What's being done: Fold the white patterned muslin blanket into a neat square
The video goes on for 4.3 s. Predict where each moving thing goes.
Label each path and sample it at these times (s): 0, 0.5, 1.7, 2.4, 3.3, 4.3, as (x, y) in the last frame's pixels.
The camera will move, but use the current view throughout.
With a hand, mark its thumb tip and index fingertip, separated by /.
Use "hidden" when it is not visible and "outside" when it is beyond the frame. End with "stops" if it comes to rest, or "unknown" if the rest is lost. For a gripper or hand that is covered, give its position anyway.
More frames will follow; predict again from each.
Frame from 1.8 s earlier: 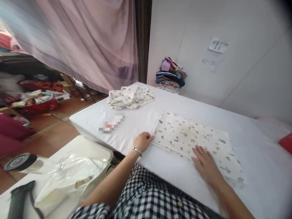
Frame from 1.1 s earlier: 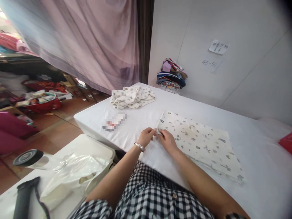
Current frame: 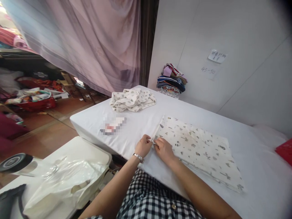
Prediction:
folded white patterned muslin blanket: (196, 145) (195, 144) (190, 141) stops
left hand: (149, 143)/(150, 139) (150, 141)/(150, 139) (164, 144)/(162, 135) (165, 144)/(163, 134) (165, 148)/(164, 136) (166, 149)/(164, 137)
right hand: (157, 144)/(155, 146) (167, 149)/(164, 145) (252, 191)/(246, 186) (244, 179)/(250, 183) (234, 181)/(239, 182) (243, 182)/(251, 185)

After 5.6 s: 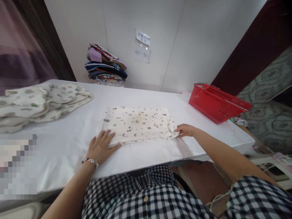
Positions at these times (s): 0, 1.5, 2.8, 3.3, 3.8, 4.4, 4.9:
folded white patterned muslin blanket: (140, 124) (140, 124) (139, 124) (140, 125) (145, 125) stops
left hand: (119, 144)/(114, 133) (100, 142)/(104, 135) (102, 146)/(107, 138) (104, 147)/(111, 137) (105, 148)/(111, 140) (106, 148)/(112, 140) (118, 141)/(114, 133)
right hand: (174, 132)/(176, 130) (175, 130)/(178, 131) (172, 131)/(174, 131) (174, 127)/(175, 130) (175, 131)/(178, 134) (176, 131)/(176, 127) (163, 134)/(165, 126)

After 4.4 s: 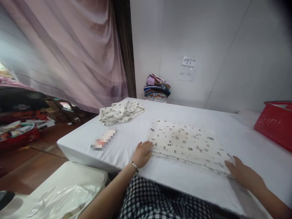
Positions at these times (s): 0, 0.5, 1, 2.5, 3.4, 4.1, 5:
left hand: (150, 151)/(154, 146) (158, 148)/(156, 140) (161, 139)/(158, 132) (158, 120)/(153, 120) (156, 118)/(154, 118) (150, 129)/(150, 136) (148, 138)/(151, 146)
right hand: (226, 161)/(228, 156) (206, 158)/(208, 149) (198, 144)/(201, 138) (212, 134)/(215, 136) (209, 127)/(212, 125) (226, 148)/(225, 150) (191, 150)/(189, 147)

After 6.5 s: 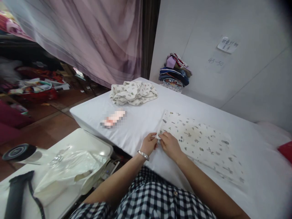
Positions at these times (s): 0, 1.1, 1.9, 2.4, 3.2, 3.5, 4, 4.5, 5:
folded white patterned muslin blanket: (199, 141) (196, 139) (193, 137) (193, 139) (190, 137) stops
left hand: (158, 139)/(157, 135) (155, 138)/(153, 131) stops
right hand: (162, 139)/(158, 138) (179, 150)/(175, 148) (213, 168)/(208, 161) (220, 173)/(214, 167) (244, 174)/(245, 182) (244, 174)/(248, 179) (240, 177)/(246, 178) (236, 174)/(245, 179) (235, 174)/(240, 177)

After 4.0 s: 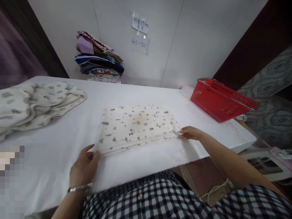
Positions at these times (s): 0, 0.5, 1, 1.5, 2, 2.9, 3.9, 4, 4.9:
left hand: (98, 152)/(93, 147) (98, 151)/(94, 147) (98, 152)/(94, 147) (99, 151)/(94, 148) (98, 152)/(95, 149) (100, 151)/(96, 146) (152, 142)/(148, 130) (164, 143)/(163, 131) (180, 149)/(179, 136)

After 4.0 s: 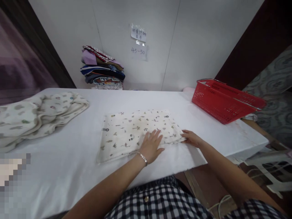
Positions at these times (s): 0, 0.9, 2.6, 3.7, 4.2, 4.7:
folded white patterned muslin blanket: (140, 132) (141, 132) (147, 134) (148, 135) (148, 136) (146, 134)
left hand: (163, 148)/(162, 136) (181, 154)/(180, 140) (98, 162)/(99, 163) (99, 164)/(101, 160) (97, 165)/(99, 158) (98, 160)/(100, 157)

